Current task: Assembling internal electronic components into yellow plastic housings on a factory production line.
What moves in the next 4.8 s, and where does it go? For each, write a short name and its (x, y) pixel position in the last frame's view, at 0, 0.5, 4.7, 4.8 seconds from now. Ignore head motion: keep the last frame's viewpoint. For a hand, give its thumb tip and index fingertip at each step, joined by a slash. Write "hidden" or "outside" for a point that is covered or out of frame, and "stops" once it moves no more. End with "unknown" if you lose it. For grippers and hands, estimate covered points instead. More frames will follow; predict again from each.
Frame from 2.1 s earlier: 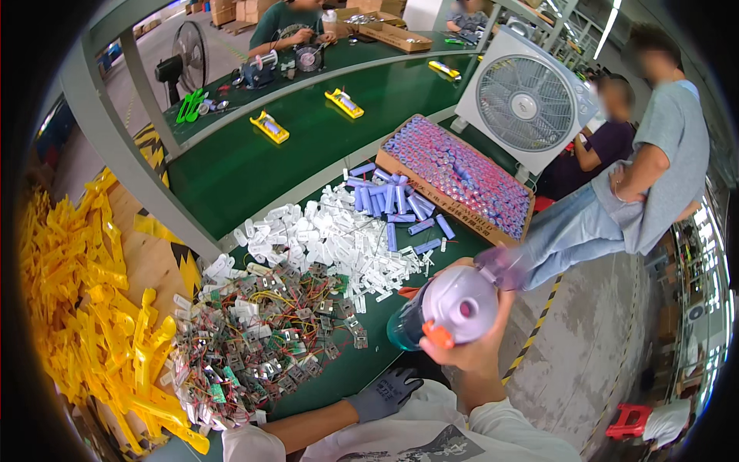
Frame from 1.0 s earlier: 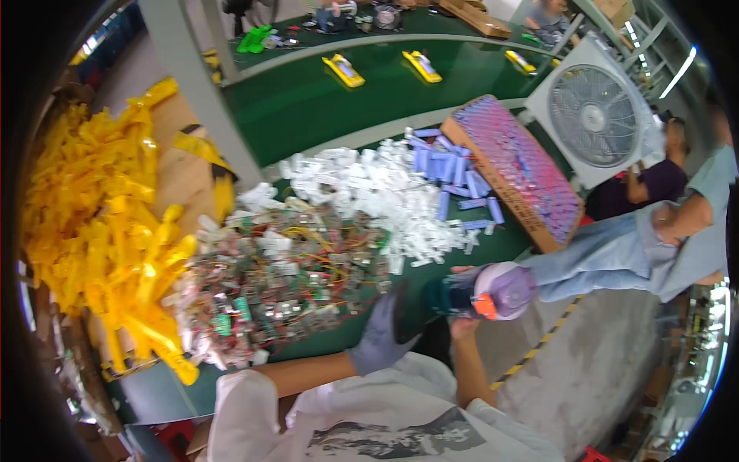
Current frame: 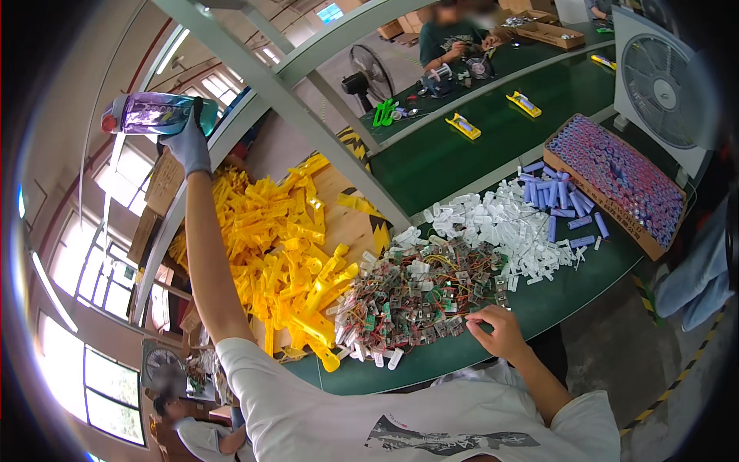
purple and teal water bottle: (159, 114) (212, 74) hidden hidden
left hand: (195, 104)/(167, 122) (236, 84)/(204, 100) (490, 388)/(487, 372) (407, 369)/(391, 356)

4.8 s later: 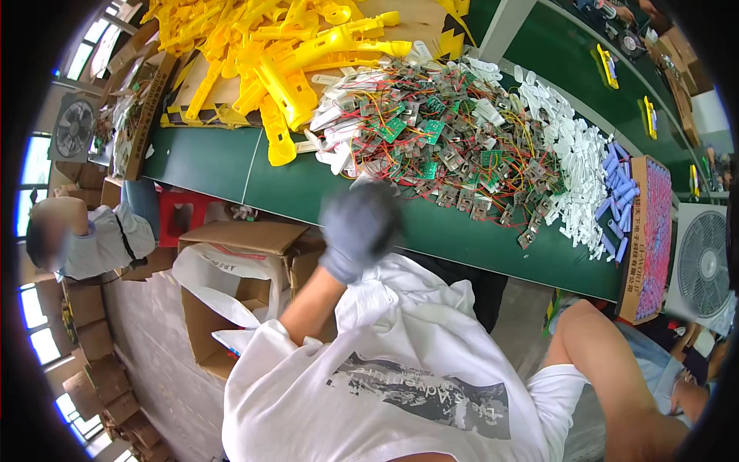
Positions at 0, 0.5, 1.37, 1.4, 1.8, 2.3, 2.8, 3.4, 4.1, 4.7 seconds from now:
yellow plastic housing: hidden hidden outside outside (592, 108) (497, 188) (440, 235) (449, 261) (484, 212) (465, 210)
yellow plastic housing: hidden hidden (459, 60) (489, 84) (536, 152) (553, 158) stops
yellow plastic housing: hidden hidden (499, 63) (534, 91) (572, 161) (567, 148) stops
green circuit board with wires: hidden hidden hidden hidden hidden hidden (513, 242) (529, 268) (576, 290) (605, 249)
left hand: (386, 225)/(382, 199) (300, 80)/(267, 49) outside (518, 33)/(501, 9) (585, 133)/(574, 101) (506, 229)/(507, 206) (458, 271)/(472, 243) (456, 289)/(470, 278) (497, 237)/(499, 235) (473, 237)/(474, 221)

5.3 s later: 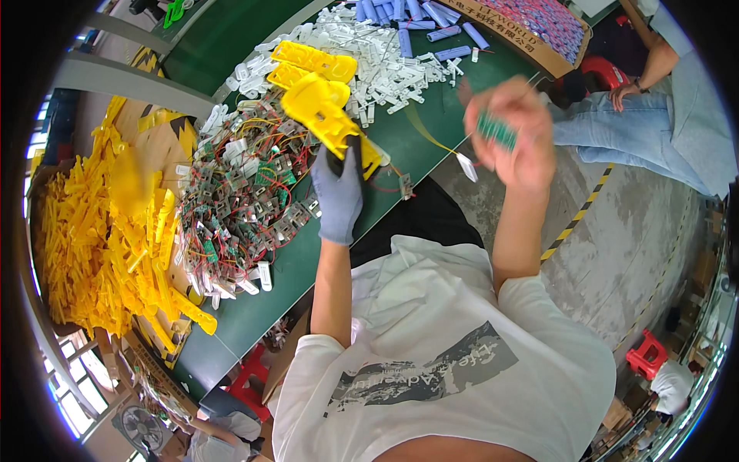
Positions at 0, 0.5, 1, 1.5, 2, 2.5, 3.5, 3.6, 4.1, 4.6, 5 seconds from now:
yellow plastic housing: (331, 124) (345, 125) (368, 132) (368, 132) (368, 132) (368, 132) (268, 148) (239, 201) (290, 234) (312, 227) (265, 218)
green circuit board with wires: (497, 129) (412, 262) (318, 259) (261, 354) hidden hidden hidden hidden hidden hidden hidden
green circuit board with wires: (405, 185) (405, 185) (405, 185) (405, 185) (405, 185) (405, 185) (353, 121) (305, 120) (346, 258) (344, 223) (363, 222)
left hand: (352, 148)/(348, 140) (335, 151)/(296, 121) (361, 322)/(366, 316) (264, 357)/(263, 357) (306, 322)/(298, 322) (380, 264)/(378, 248) (273, 192)/(266, 180) (259, 221)/(257, 203) (297, 228)/(281, 176) (364, 223)/(349, 192) (289, 208)/(279, 187)
right hand: (524, 134)/(492, 102) (421, 276)/(393, 253) (315, 296)/(285, 262) (338, 319)/(315, 304) (375, 263)/(365, 250) (445, 166)/(453, 154) (374, 126)/(379, 104) (340, 114)/(344, 92) (411, 267)/(375, 206) (379, 210)/(364, 186) (369, 201)/(363, 192)

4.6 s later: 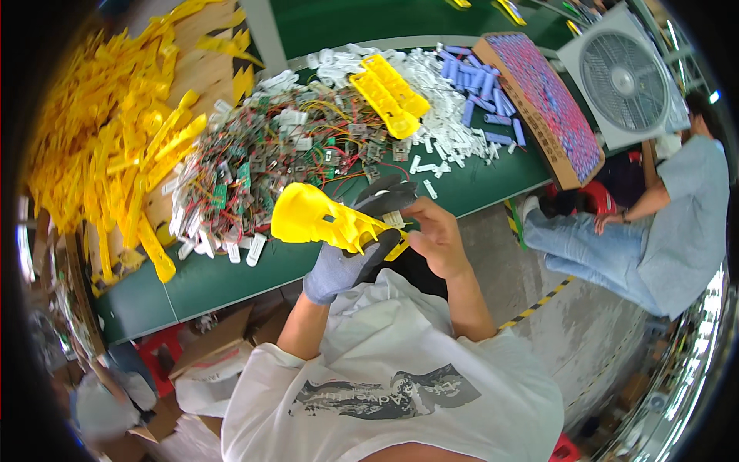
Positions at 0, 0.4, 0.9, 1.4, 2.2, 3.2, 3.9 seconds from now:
yellow plastic housing: (337, 223) (295, 193) (337, 177) (314, 202) (379, 162) (439, 108) (467, 185)
green circuit board with wires: (411, 226) (415, 231) hidden hidden hidden (485, 184) (487, 172)
left hand: (387, 239)/(382, 209) (324, 196)/(319, 173) (357, 207)/(349, 192) (329, 200)/(357, 167) (379, 146)/(404, 98) (419, 165)/(431, 90) (463, 169)/(466, 160)
right hand: (407, 234)/(397, 209) (399, 223)/(402, 213) (390, 251)/(392, 245) (366, 214)/(372, 169) (437, 164)/(441, 137) (515, 190)/(487, 182) (507, 160)/(494, 184)

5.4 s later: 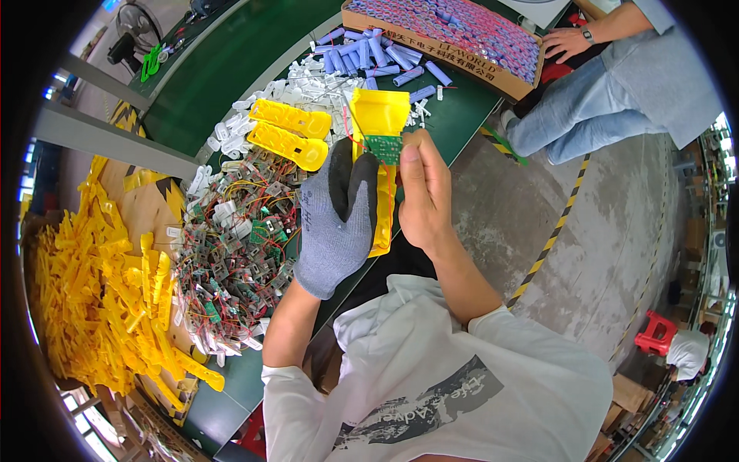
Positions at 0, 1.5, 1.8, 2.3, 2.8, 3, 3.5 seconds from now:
yellow plastic housing: (378, 171) (363, 175) (360, 174) (361, 173) (365, 177) (360, 184) (283, 217)
green circuit board with wires: (383, 149) (370, 148) (377, 148) (367, 147) (367, 152) (366, 158) (253, 219)
left hand: (369, 173)/(365, 158) (340, 161)/(339, 145) (336, 161)/(346, 149) (351, 162)/(357, 163) (355, 168)/(351, 160) (342, 177)/(344, 163) (254, 254)/(213, 247)
right hand: (406, 145)/(399, 168) (395, 146)/(392, 165) (401, 150)/(402, 163) (388, 149)/(387, 161) (387, 153)/(382, 170) (383, 160)/(380, 177) (327, 234)/(314, 185)

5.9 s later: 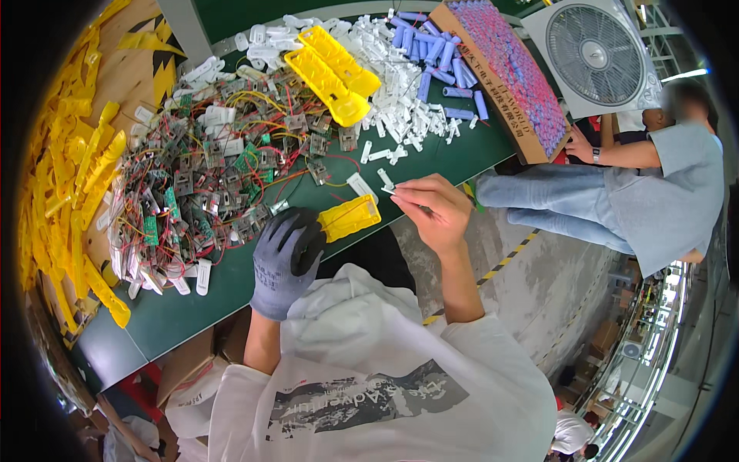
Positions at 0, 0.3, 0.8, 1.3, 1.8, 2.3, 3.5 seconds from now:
small white plastic piece: (386, 180) (375, 214) (373, 213) (365, 204) stops
purple cylindrical battery: (458, 113) (458, 113) (458, 113) (458, 113) (458, 113) (457, 107) (340, 221)
right hand: (399, 194)/(404, 191) (379, 208)/(374, 200) (376, 206)/(370, 198) (365, 214)/(362, 198) (372, 206)/(371, 199) (456, 112)/(455, 97) (357, 226)/(353, 211)

